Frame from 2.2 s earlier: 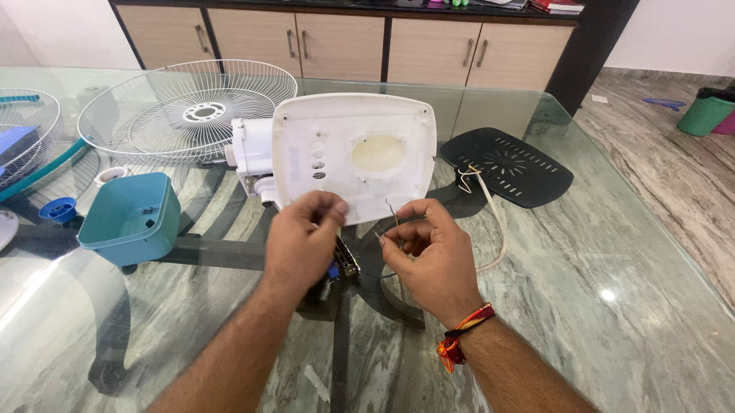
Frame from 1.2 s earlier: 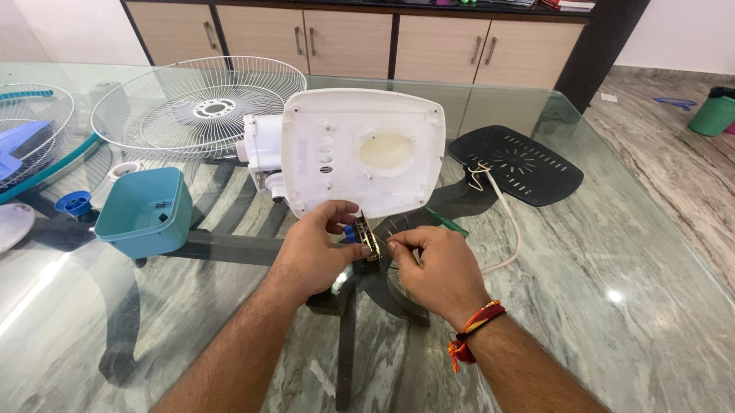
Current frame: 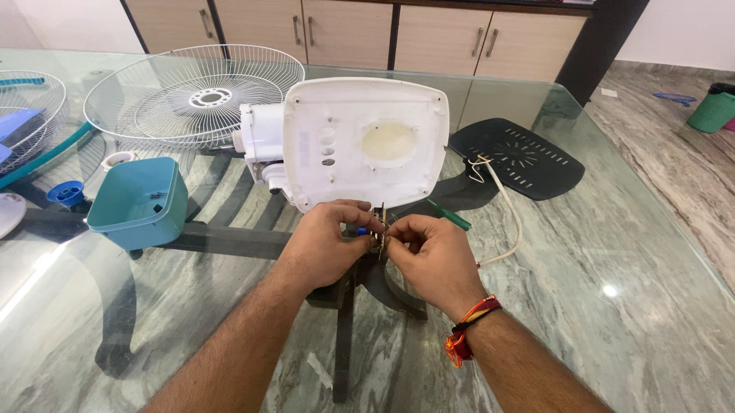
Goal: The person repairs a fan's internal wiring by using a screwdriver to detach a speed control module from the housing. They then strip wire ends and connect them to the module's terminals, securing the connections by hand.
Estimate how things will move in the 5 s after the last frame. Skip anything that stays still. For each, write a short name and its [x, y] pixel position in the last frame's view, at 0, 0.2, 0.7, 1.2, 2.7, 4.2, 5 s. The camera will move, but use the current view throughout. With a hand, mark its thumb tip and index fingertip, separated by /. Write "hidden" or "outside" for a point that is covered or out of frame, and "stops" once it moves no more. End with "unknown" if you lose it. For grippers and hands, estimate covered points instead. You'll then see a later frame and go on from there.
speed switch module with blue buttons: [377, 232] [376, 232] [371, 232] [358, 229] [368, 237] [370, 240] [376, 243]
left hand: [370, 245]/[379, 232] [371, 245]/[378, 232] [371, 248]/[378, 229] [383, 231]/[382, 216] [380, 233]/[382, 225] [372, 204]/[360, 232] [384, 217]/[372, 230]
right hand: [389, 243]/[389, 240] [390, 243]/[391, 242] [397, 250]/[397, 241] [393, 231]/[392, 221] [389, 240]/[391, 232] [394, 247]/[393, 243] [391, 245]/[392, 239]

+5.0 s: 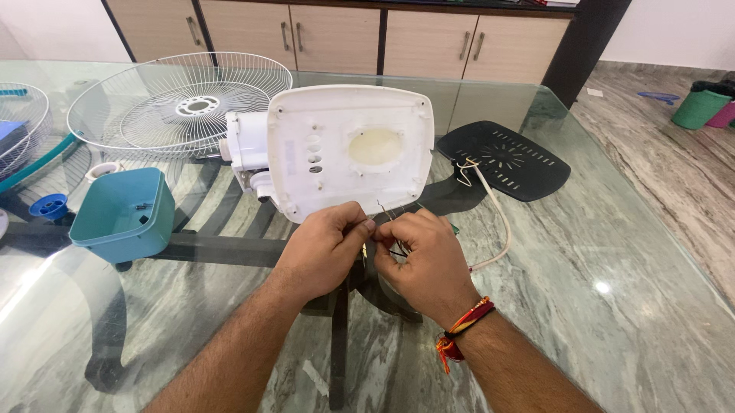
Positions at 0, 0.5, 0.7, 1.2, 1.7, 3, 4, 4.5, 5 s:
speed switch module with blue buttons: [363, 249] [353, 241] [354, 232] [346, 225] [343, 210] [337, 209] [344, 203] [351, 209] [351, 213]
bundle of thin colored wires: [399, 247] [416, 236] [413, 242] [414, 248] [414, 248] [414, 248] [391, 249] [395, 210] [388, 209]
left hand: [370, 223]/[359, 236] [346, 220]/[322, 244] [369, 243]/[325, 232] [347, 241]/[334, 225] [344, 220]/[336, 204] [345, 230]/[337, 194] [340, 205]/[343, 180] [341, 207]/[354, 185] [339, 204]/[354, 189]
right hand: [378, 250]/[379, 244] [394, 233]/[399, 228] [392, 240]/[399, 234] [443, 217]/[435, 203] [453, 215]/[439, 217] [440, 202]/[428, 204] [392, 229]/[373, 215] [379, 232]/[374, 221] [363, 238]/[363, 224]

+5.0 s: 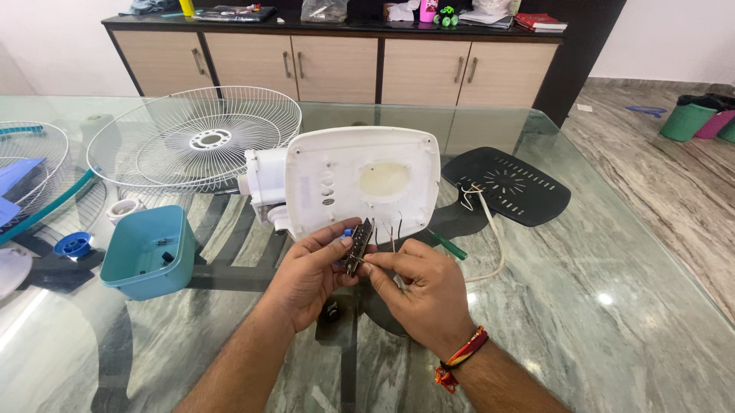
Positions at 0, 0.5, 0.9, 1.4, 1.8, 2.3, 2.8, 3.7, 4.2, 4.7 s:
speed switch module with blue buttons: [357, 247] [359, 250] [358, 250] [360, 250] [360, 251] [361, 251] [361, 252] [362, 254] [368, 256] [365, 249]
bundle of thin colored wires: [393, 242] [392, 243] [391, 243] [392, 244] [392, 244] [393, 244] [393, 247] [400, 270] stops
left hand: [346, 239]/[360, 223] [349, 242]/[362, 225] [350, 242]/[361, 227] [351, 242]/[364, 227] [355, 243]/[363, 229] [355, 243]/[362, 230] [362, 247]/[361, 232] [361, 249]/[359, 244] [363, 257]/[369, 251] [367, 259]/[371, 251]

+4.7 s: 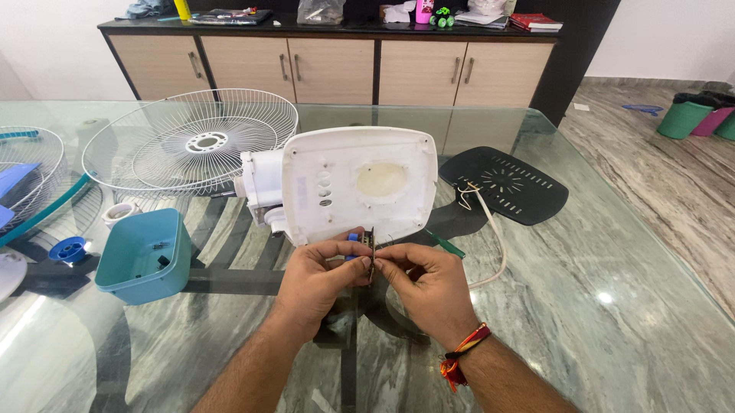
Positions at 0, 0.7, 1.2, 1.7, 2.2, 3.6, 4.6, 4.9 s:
left hand: [366, 259]/[370, 251] [365, 261]/[372, 253] [363, 262]/[349, 239] [366, 262]/[350, 238] [365, 259]/[350, 237] [366, 261]/[350, 241] [353, 272]/[344, 246] [352, 270]/[344, 241]
right hand: [379, 265]/[376, 257] [379, 266]/[375, 250] [378, 267]/[373, 257] [382, 266]/[380, 261] [378, 269]/[368, 254] [380, 266]/[381, 263] [397, 251]/[404, 246] [398, 254]/[404, 244]

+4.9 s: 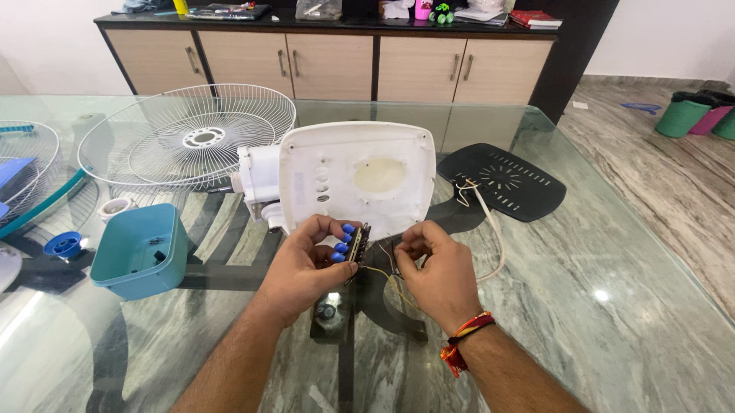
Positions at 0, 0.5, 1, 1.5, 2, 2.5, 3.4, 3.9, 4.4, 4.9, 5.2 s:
speed switch module with blue buttons: [354, 245] [356, 244] [360, 240] [363, 241] [366, 241] [366, 241] [367, 242] [368, 242] [370, 247] stops
left hand: [353, 269]/[344, 240] [353, 271]/[344, 234] [360, 267]/[350, 223] [359, 267]/[352, 223] [361, 267]/[351, 225] [361, 268]/[351, 226] [362, 267]/[352, 228] [362, 269]/[353, 233] [358, 266]/[368, 250] [361, 265]/[371, 253] [366, 264]/[372, 256]
right hand: [398, 253]/[404, 243] [392, 250]/[393, 242] [379, 266]/[377, 259] [384, 262]/[379, 255] [384, 263]/[379, 257] [384, 262]/[379, 256] [382, 264]/[378, 257] [382, 264]/[385, 255] stops

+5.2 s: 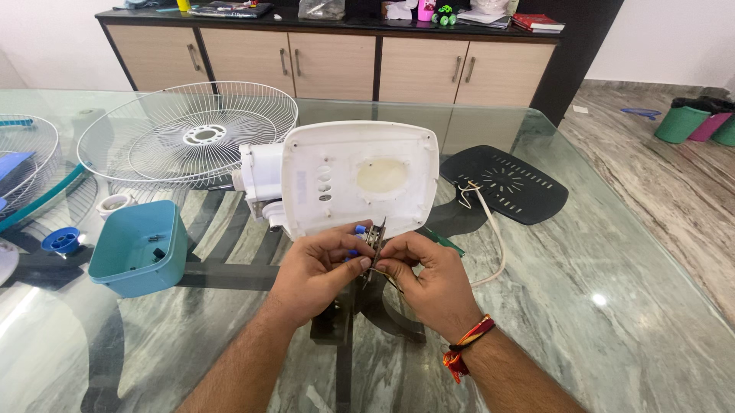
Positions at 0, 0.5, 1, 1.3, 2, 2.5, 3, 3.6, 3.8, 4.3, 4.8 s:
bundle of thin colored wires: [392, 280] [403, 277] [407, 276] [409, 275] [409, 279] [408, 280] [407, 280] [407, 280] [407, 281] [406, 281] [398, 274]
right hand: [380, 263]/[383, 258] [376, 270]/[376, 261] [378, 270]/[376, 261] [380, 269]/[378, 261] [377, 270]/[376, 262] [378, 270]/[371, 249] [379, 271]/[372, 245] [380, 277]/[370, 255] [381, 276]/[372, 255] [380, 273]/[379, 269] [381, 273]/[379, 268]

